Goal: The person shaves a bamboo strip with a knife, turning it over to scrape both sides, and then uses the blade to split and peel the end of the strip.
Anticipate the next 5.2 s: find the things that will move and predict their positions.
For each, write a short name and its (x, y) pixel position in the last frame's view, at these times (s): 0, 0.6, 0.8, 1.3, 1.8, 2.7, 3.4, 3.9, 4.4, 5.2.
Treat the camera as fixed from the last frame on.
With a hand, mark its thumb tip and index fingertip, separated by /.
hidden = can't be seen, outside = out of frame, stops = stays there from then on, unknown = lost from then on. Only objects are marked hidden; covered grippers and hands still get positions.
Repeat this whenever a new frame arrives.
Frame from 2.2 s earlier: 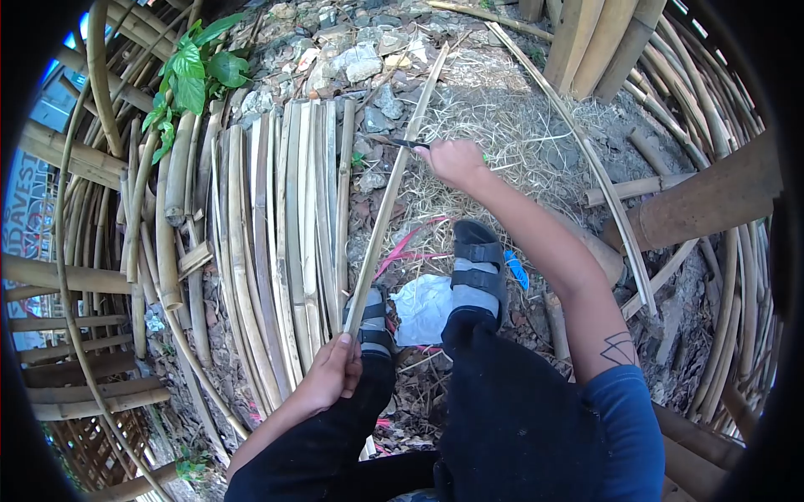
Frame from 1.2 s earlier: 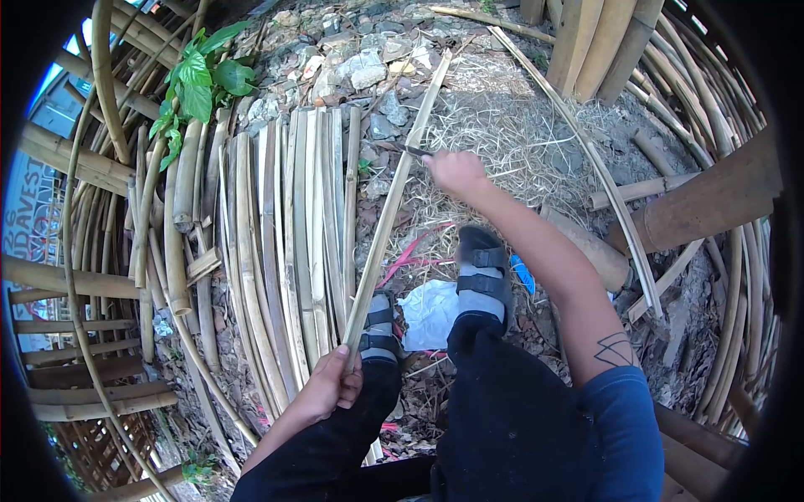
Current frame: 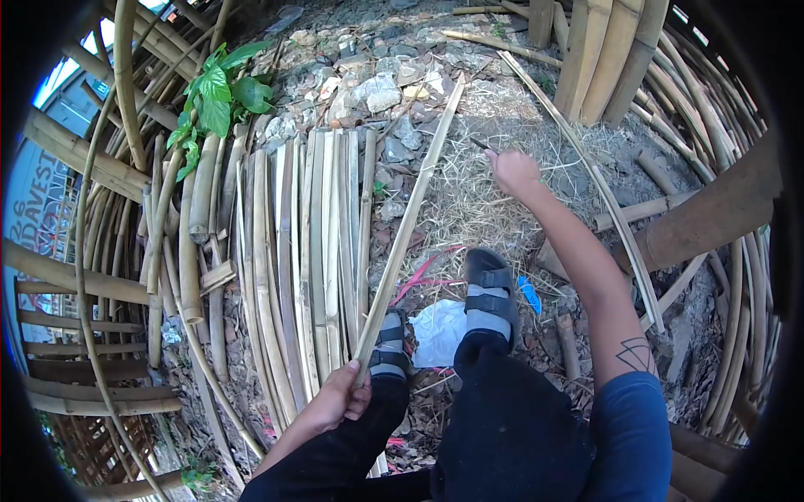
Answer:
long pale bamboo strip: (410, 220) (410, 223) (410, 220) (409, 222) (426, 222) outside outside outside (567, 236) (509, 225)
green-handled knife: (486, 148) (418, 173) (420, 172) (449, 158) (532, 175) hidden hidden (693, 287) (675, 283) (634, 289)
left hand: (354, 355)/(366, 378) (356, 359)/(368, 381) (358, 359)/(368, 382) (355, 359)/(367, 379) (377, 359)/(393, 373) unknown
right hand: (486, 152)/(507, 166) (434, 182)/(433, 177) (427, 178)/(434, 176) (448, 163)/(459, 164) (549, 152)/(527, 183) unknown

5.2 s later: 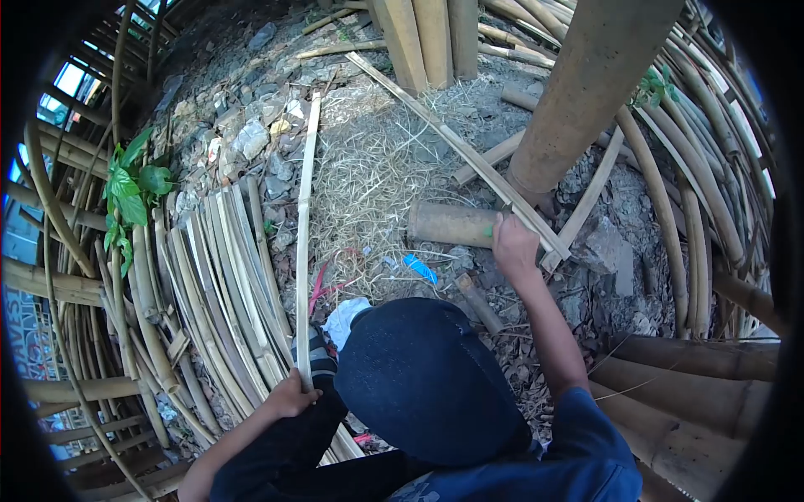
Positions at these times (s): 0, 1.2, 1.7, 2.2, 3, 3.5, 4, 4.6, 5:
long pale bamboo strip: (303, 232) (302, 221) (281, 222) (160, 321) (125, 334) hidden hidden hidden hidden
green-handled knife: (492, 230) (507, 218) (521, 203) (537, 187) (181, 130) (126, 172) (151, 181) (144, 224) (144, 277)
left hand: (317, 396)/(298, 383) (296, 379)/(294, 369) (263, 355)/(260, 366) (186, 446)/(172, 453) outside (179, 476)/(154, 456) (158, 379)/(171, 381) (132, 346)/(156, 344) (138, 337)/(158, 342)
right hand: (504, 214)/(508, 226) (514, 212)/(518, 228) (494, 213)/(500, 226) (550, 177)/(526, 175) (126, 140)/(165, 146) (97, 157)/(117, 173) (120, 172)/(142, 193) (135, 224)/(150, 246) (143, 283)/(170, 301)

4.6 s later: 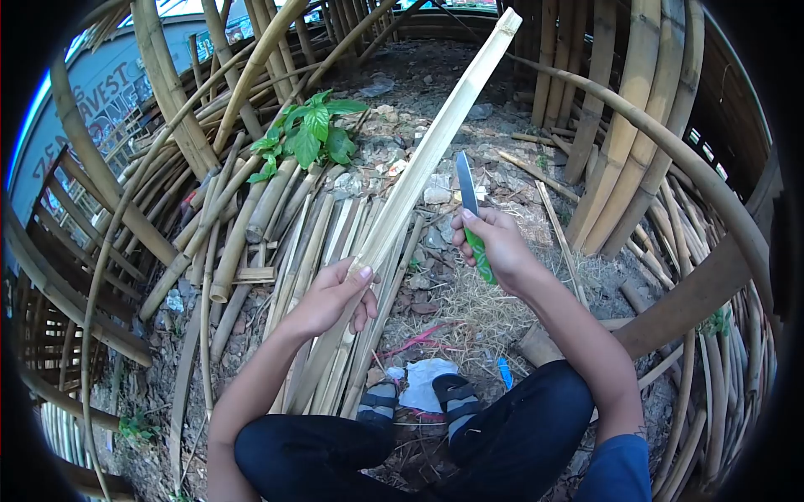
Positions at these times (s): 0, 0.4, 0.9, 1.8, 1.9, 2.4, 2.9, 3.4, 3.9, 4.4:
long pale bamboo strip: (393, 216) (397, 222) (403, 221) (405, 212) (403, 213) (405, 213) (404, 212) (398, 232) (389, 220) (408, 206)
green-handled knife: (471, 213) (424, 237) (379, 274) (385, 273) (383, 272) (408, 253) (415, 245) (430, 234) (385, 269) (425, 229)
left hand: (368, 265)/(377, 282) (371, 263)/(375, 281) (364, 265)/(380, 278) (364, 261)/(376, 270) (362, 261)/(375, 270) (358, 258)/(372, 281) (355, 257)/(371, 280) (356, 264)/(372, 287) (350, 257)/(364, 278) (353, 258)/(356, 292)
right hand: (465, 207)/(456, 227) (427, 240)/(421, 268) (385, 279)/(403, 305) (389, 275)/(416, 305) (390, 275)/(417, 303) (413, 253)/(430, 284) (424, 246)/(445, 271) (436, 239)/(456, 266) (381, 281)/(414, 278) (422, 240)/(450, 246)

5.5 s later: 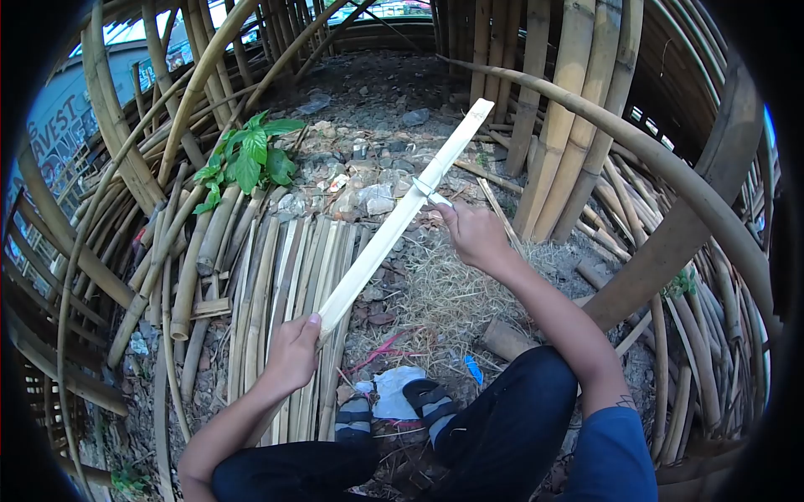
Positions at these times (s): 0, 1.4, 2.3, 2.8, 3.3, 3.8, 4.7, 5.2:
long pale bamboo strip: (372, 257) (379, 299) (389, 300) (363, 295) (401, 274) (383, 266) (373, 274) (383, 283)
green-handled knife: (436, 198) (543, 237) (531, 242) (471, 230) (357, 335) (380, 280) (393, 265) (358, 331)
left hand: (314, 313)/(315, 345) (291, 370)/(293, 397) (308, 368)/(298, 384) (320, 353)/(312, 355) (349, 341)/(344, 346) (337, 341)/(332, 345) (334, 335)/(332, 334) (341, 339)/(333, 351)
right hand: (440, 207)/(458, 224) (550, 231)/(553, 252) (540, 232)/(533, 242) (468, 231)/(465, 248) (360, 334)/(379, 368) (385, 280)/(402, 317) (394, 270)/(412, 307) (358, 336)/(393, 351)

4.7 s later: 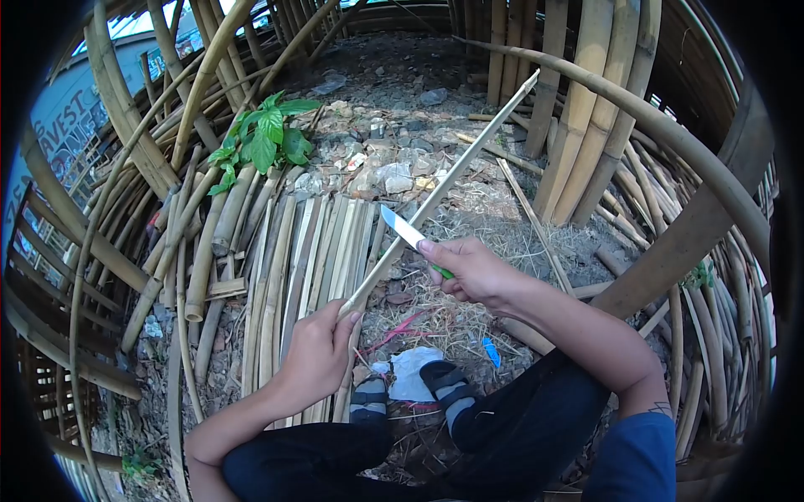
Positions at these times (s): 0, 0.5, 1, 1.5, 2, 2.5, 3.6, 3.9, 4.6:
long pale bamboo strip: (396, 248) (406, 259) (401, 261) (397, 246) (402, 241) (422, 238) (427, 261) (410, 252) (418, 261)
green-handled knife: (417, 240) (379, 308) (380, 300) (402, 266) (449, 193) (485, 173) (564, 171) (506, 177) (493, 188)
left hand: (354, 313)/(352, 312) (361, 317)/(352, 330) (362, 316)/(356, 331) (354, 312)/(349, 330) (353, 316)/(352, 330) (359, 325)/(358, 339) (344, 353)/(343, 366) (341, 338)/(344, 352) (344, 344)/(344, 363)
right hand: (418, 245)/(436, 284) (380, 314)/(415, 330) (376, 312)/(415, 310) (396, 277)/(436, 285) (457, 207)/(480, 242) (493, 183)/(509, 229) (569, 177)/(563, 205) (516, 188)/(526, 206) (503, 192)/(511, 208)

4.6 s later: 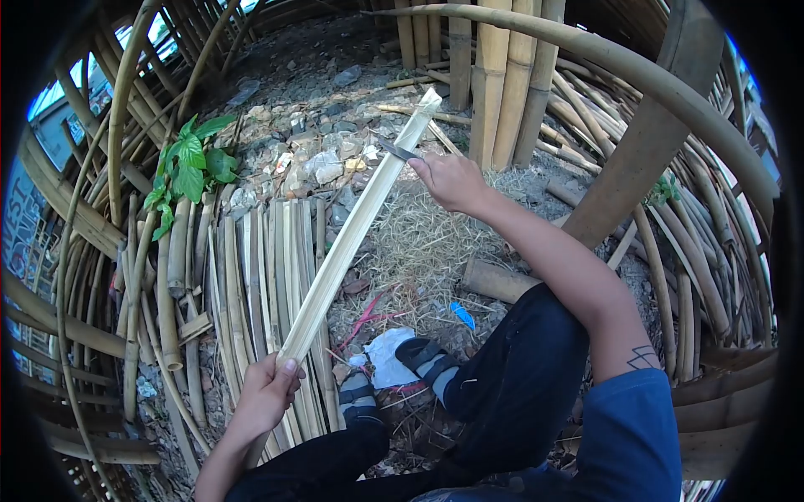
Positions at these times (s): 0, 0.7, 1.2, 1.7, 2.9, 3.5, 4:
long pale bamboo strip: (342, 254) (340, 252) (310, 253) (341, 266) (338, 245) (344, 253) (335, 245)
green-handled knife: (406, 154) (491, 138) (343, 241) (322, 330) (341, 276) (335, 297) (345, 273)
left hand: (293, 359)/(299, 377) (284, 358)/(293, 374) (284, 303)/(296, 319) (302, 334)/(314, 344) (297, 340)/(304, 349) (299, 346)/(304, 356) (291, 346)/(297, 353)
right hand: (416, 155)/(433, 169) (496, 145)/(504, 167) (347, 249)/(355, 264) (325, 330)/(353, 361) (346, 274)/(367, 307) (338, 297)/(360, 326) (349, 268)/(371, 300)

